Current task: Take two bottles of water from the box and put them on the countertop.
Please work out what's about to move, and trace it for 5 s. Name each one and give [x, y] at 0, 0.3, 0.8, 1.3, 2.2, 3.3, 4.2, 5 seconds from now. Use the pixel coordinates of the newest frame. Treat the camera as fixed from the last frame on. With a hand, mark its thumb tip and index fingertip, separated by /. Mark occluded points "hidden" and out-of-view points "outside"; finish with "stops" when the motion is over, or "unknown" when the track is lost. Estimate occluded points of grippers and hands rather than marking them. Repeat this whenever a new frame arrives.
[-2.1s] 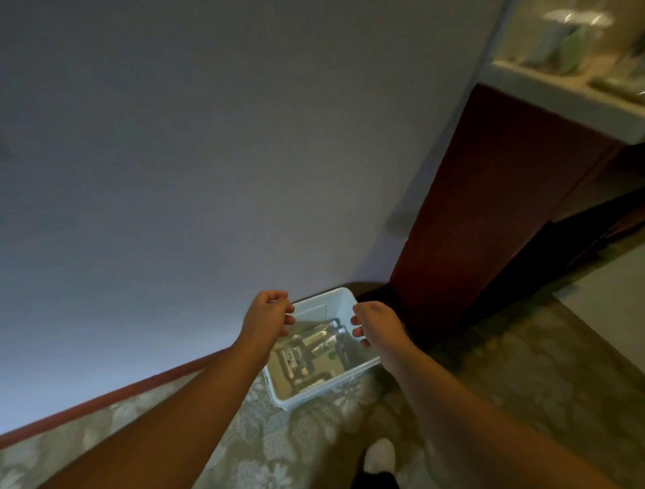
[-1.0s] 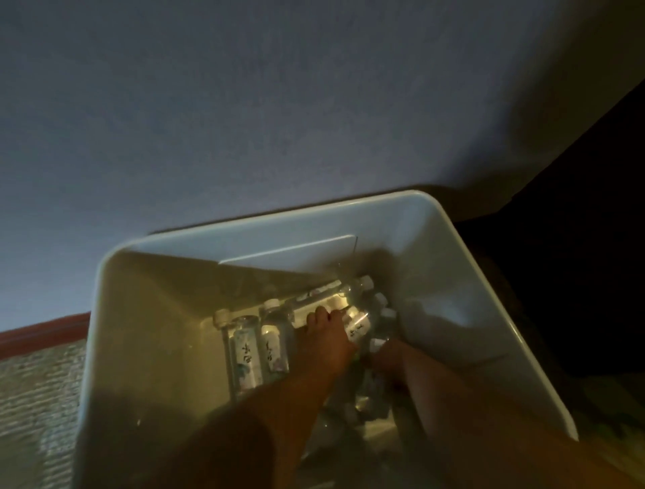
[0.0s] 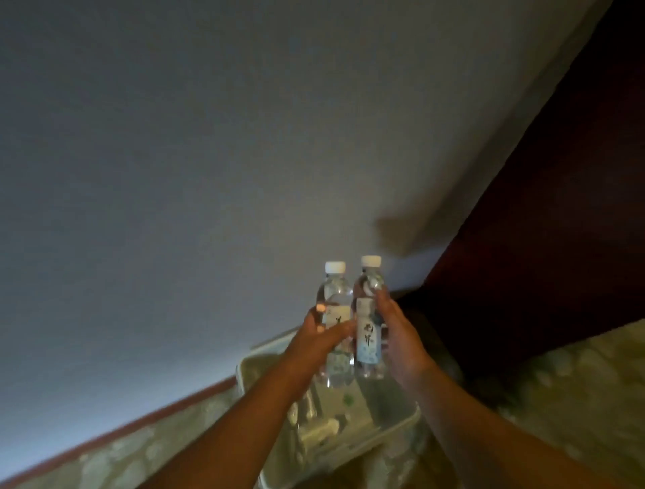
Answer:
clear water bottle with white cap: [337, 325] [466, 252] hidden hidden hidden outside outside outside
clear water bottle with white cap: [370, 319] [589, 237] hidden hidden outside outside outside outside
left hand: [357, 324]/[340, 309] [575, 250]/[469, 215] unknown
right hand: [375, 296]/[360, 298] [595, 184]/[528, 199] unknown

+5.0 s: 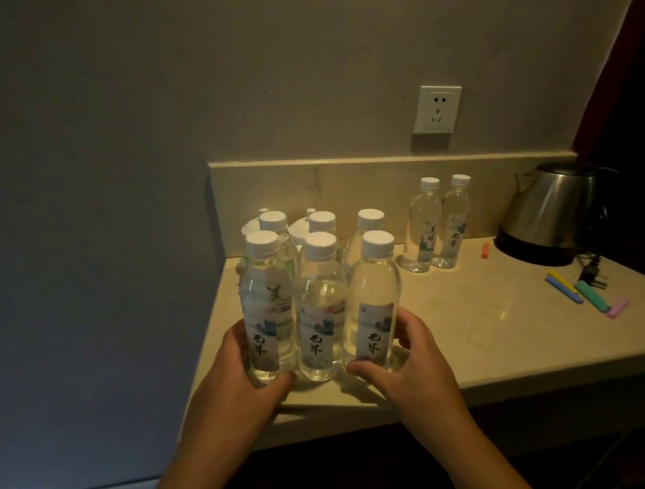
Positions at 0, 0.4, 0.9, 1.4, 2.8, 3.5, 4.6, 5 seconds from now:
clear water bottle with white cap: [267, 308] [263, 308] [257, 291] [260, 290] hidden hidden hidden hidden
clear water bottle with white cap: [372, 302] [360, 290] [349, 280] [348, 280] hidden hidden hidden hidden
left hand: [300, 378]/[261, 314] [296, 365]/[248, 320] [286, 346]/[251, 299] [296, 343]/[257, 293] outside outside outside outside
right hand: [342, 370]/[375, 313] [341, 345]/[360, 288] [329, 327]/[348, 285] [332, 327]/[353, 284] outside outside outside outside

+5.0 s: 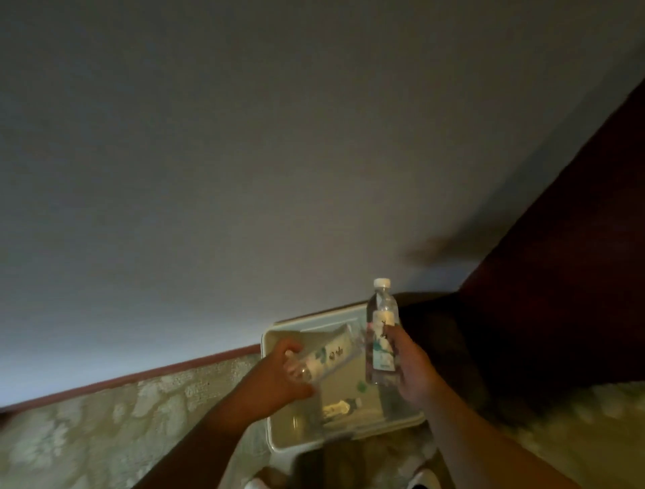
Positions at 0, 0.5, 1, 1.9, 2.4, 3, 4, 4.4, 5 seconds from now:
clear water bottle with white cap: [382, 333] outside hidden hidden hidden hidden hidden hidden hidden
right hand: [383, 332]/[371, 341] outside unknown

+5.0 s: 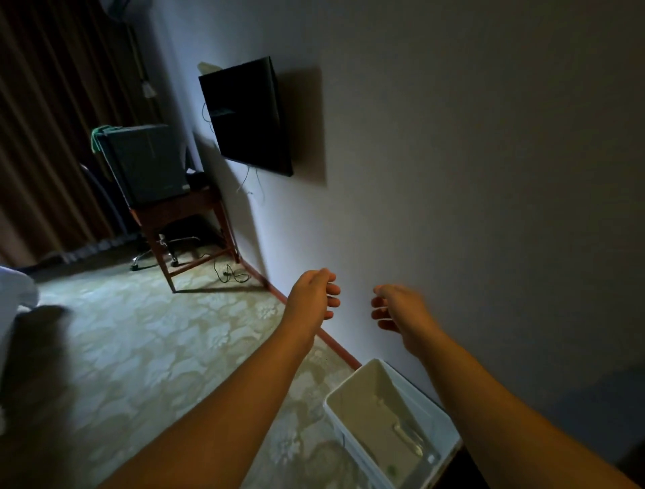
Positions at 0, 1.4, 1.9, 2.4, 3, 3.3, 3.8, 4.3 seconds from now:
clear water bottle with white cap: hidden [364, 419] [372, 414] [380, 409] [406, 337] [433, 289] [541, 270] hidden
clear water bottle with white cap: [411, 440] [411, 440] [409, 438] [407, 435] [425, 350] [454, 308] [596, 310] hidden
left hand: [324, 273]/[334, 278] [383, 395]/[386, 397] unknown
right hand: [377, 287]/[372, 295] [405, 413]/[404, 417] unknown

